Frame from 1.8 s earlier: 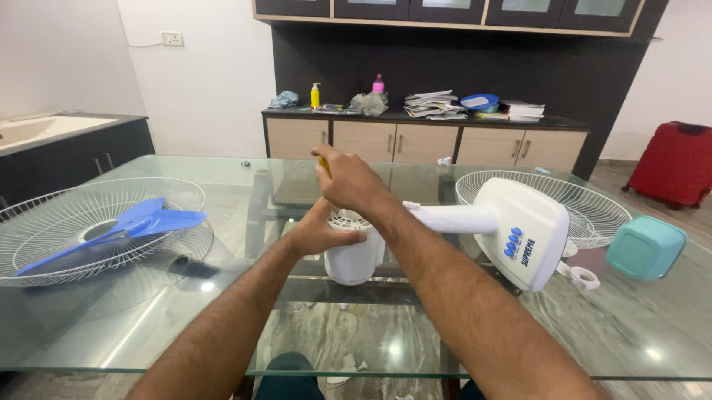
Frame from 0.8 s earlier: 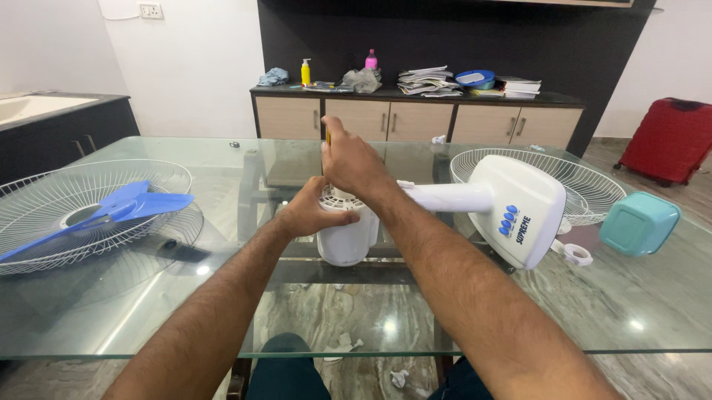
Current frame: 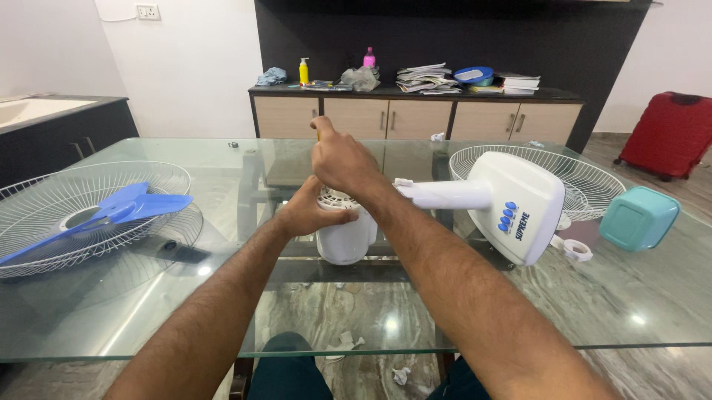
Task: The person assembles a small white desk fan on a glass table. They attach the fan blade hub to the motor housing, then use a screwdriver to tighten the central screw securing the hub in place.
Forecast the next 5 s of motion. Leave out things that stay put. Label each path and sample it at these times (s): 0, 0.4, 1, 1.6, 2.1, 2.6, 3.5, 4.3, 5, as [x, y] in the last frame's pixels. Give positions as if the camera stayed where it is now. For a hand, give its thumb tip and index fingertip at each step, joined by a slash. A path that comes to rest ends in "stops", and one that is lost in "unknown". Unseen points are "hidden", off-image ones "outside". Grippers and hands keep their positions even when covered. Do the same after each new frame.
yellow-handled screwdriver: [319, 139] [315, 141] [315, 137] [329, 147] [319, 140] [313, 140] [324, 152] [333, 163] [334, 158]
left hand: [354, 218]/[342, 179] [354, 218]/[343, 173] [355, 216]/[343, 179] [355, 215]/[335, 186] [354, 217]/[340, 183] [355, 215]/[341, 178] [352, 219]/[338, 188] [353, 226]/[338, 193] [359, 231]/[339, 199]
right hand: [318, 145]/[316, 121] [305, 147]/[314, 127] [313, 143]/[316, 121] [324, 140]/[315, 121] [311, 147]/[316, 129] [317, 151]/[310, 130] [317, 150]/[323, 134] [331, 156]/[322, 143] [327, 162]/[321, 139]

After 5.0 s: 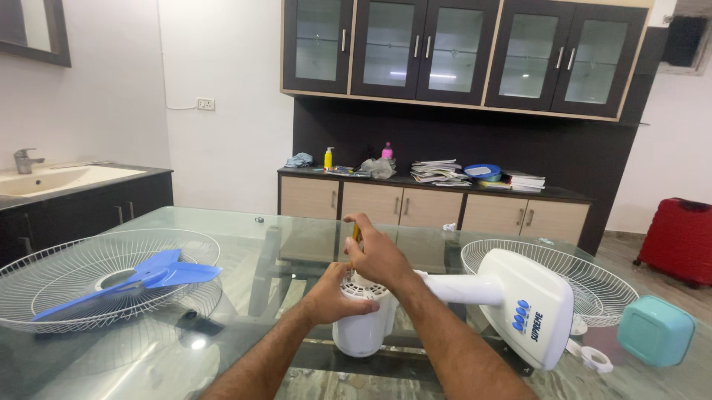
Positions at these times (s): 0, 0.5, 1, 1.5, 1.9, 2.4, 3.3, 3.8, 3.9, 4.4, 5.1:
yellow-handled screwdriver: [356, 236] [354, 241] [357, 246] [347, 239] [356, 247] [358, 245] [364, 251] [350, 238] [372, 232] [435, 314] [414, 330]
left hand: [375, 308]/[356, 272] [373, 309]/[353, 274] [373, 311]/[353, 267] [374, 313]/[362, 269] [375, 313]/[356, 271] [373, 311]/[355, 272] [371, 311]/[353, 270] [372, 311]/[354, 273] [371, 311]/[352, 270] [372, 308]/[358, 267] [362, 258]/[360, 269]
right hand: [350, 239]/[346, 217] [345, 240]/[353, 228] [356, 243]/[349, 226] [338, 242]/[340, 223] [348, 242]/[353, 230] [349, 240]/[354, 224] [358, 244]/[364, 233] [350, 240]/[348, 212] [366, 227]/[370, 204] [425, 307]/[430, 301] [414, 335]/[418, 331]

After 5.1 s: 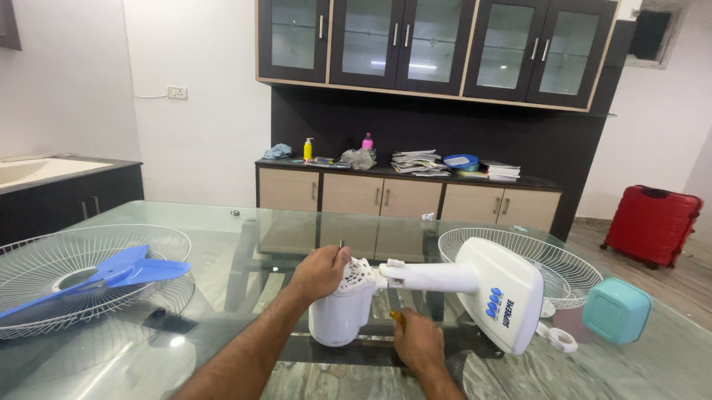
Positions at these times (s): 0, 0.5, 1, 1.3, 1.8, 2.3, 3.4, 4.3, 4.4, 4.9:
yellow-handled screwdriver: [397, 318] [470, 341] [471, 349] [474, 357] [466, 372] [466, 356] [400, 319] [388, 363] [388, 362] [420, 310]
white desk fan body with motor housing and base: [431, 277] [429, 276] [429, 275] [427, 275] [427, 274] [428, 275] [434, 280] [443, 286] stops
left hand: [345, 249]/[343, 260] [343, 251]/[342, 263] [342, 249]/[343, 261] [342, 252]/[342, 261] [342, 250]/[341, 262] [343, 252]/[341, 260] [357, 273]/[352, 275] [368, 287]/[363, 290] [369, 287]/[370, 287] [370, 295]/[370, 284]
right hand: [398, 323]/[402, 319] [479, 351]/[479, 344] [485, 362]/[488, 361] [490, 361]/[488, 356] [479, 372]/[468, 364] [464, 367]/[463, 354] [390, 311]/[384, 290] [389, 355]/[385, 338] [387, 354]/[386, 344] [403, 304]/[400, 297]

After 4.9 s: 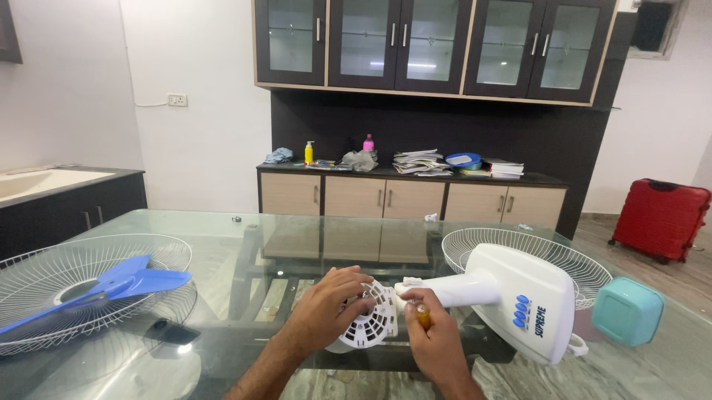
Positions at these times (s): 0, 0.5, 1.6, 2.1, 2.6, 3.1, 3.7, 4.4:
yellow-handled screwdriver: [423, 317] [425, 339] [376, 316] [380, 295] [377, 288] [382, 284] [382, 275] [384, 271]
left hand: [371, 303]/[370, 292] [366, 297]/[367, 285] [360, 353]/[357, 275] [360, 343]/[349, 273] [353, 319]/[355, 280] [363, 303]/[359, 269] [360, 274]/[365, 271] [367, 280]/[365, 280]
right hand: [405, 311]/[402, 304] [419, 342]/[423, 334] [368, 310]/[363, 298] [366, 289]/[362, 284] [367, 284]/[363, 277] [371, 275]/[367, 270] [369, 268]/[368, 265] [372, 266]/[372, 266]

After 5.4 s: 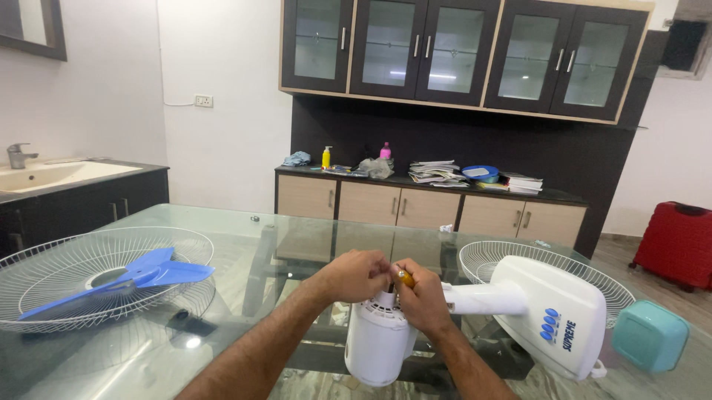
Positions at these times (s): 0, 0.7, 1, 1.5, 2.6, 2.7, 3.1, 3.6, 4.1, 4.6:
yellow-handled screwdriver: [405, 279] [404, 273] [383, 230] hidden [330, 241] [332, 240] [342, 241] [370, 240] [368, 244] [374, 246]
left hand: [387, 279]/[381, 272] [398, 280]/[400, 274] [373, 210]/[368, 212] [330, 206]/[328, 218] [324, 225]/[328, 226] [326, 227]/[328, 225] [344, 238]/[346, 239] [371, 247]/[375, 245] [370, 245]/[373, 245] [375, 251]/[378, 248]
right hand: [393, 269]/[392, 273] [394, 274]/[389, 261] [390, 266]/[391, 272] [391, 258]/[391, 263] [391, 254]/[391, 260] [390, 254]/[390, 260] [391, 261]/[393, 266] stops

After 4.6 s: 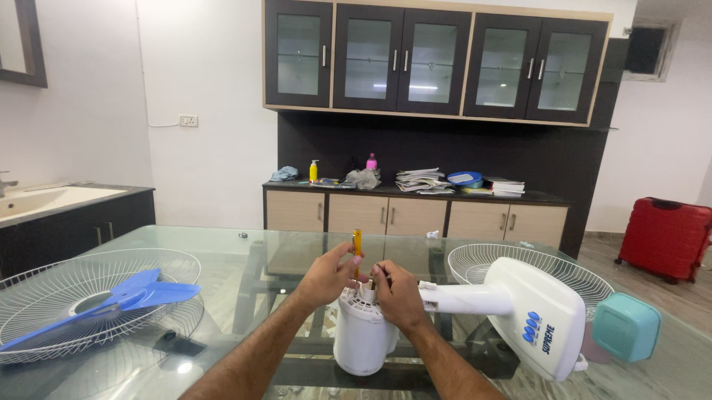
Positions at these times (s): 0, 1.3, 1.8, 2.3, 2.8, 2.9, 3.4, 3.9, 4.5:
left hand: [358, 258]/[362, 254] [360, 257]/[364, 254] [361, 255]/[365, 252] [360, 257]/[364, 257] [362, 257]/[364, 257] [359, 258]/[362, 257] [360, 258]/[363, 257] [360, 257]/[362, 259] [361, 264]/[363, 225]

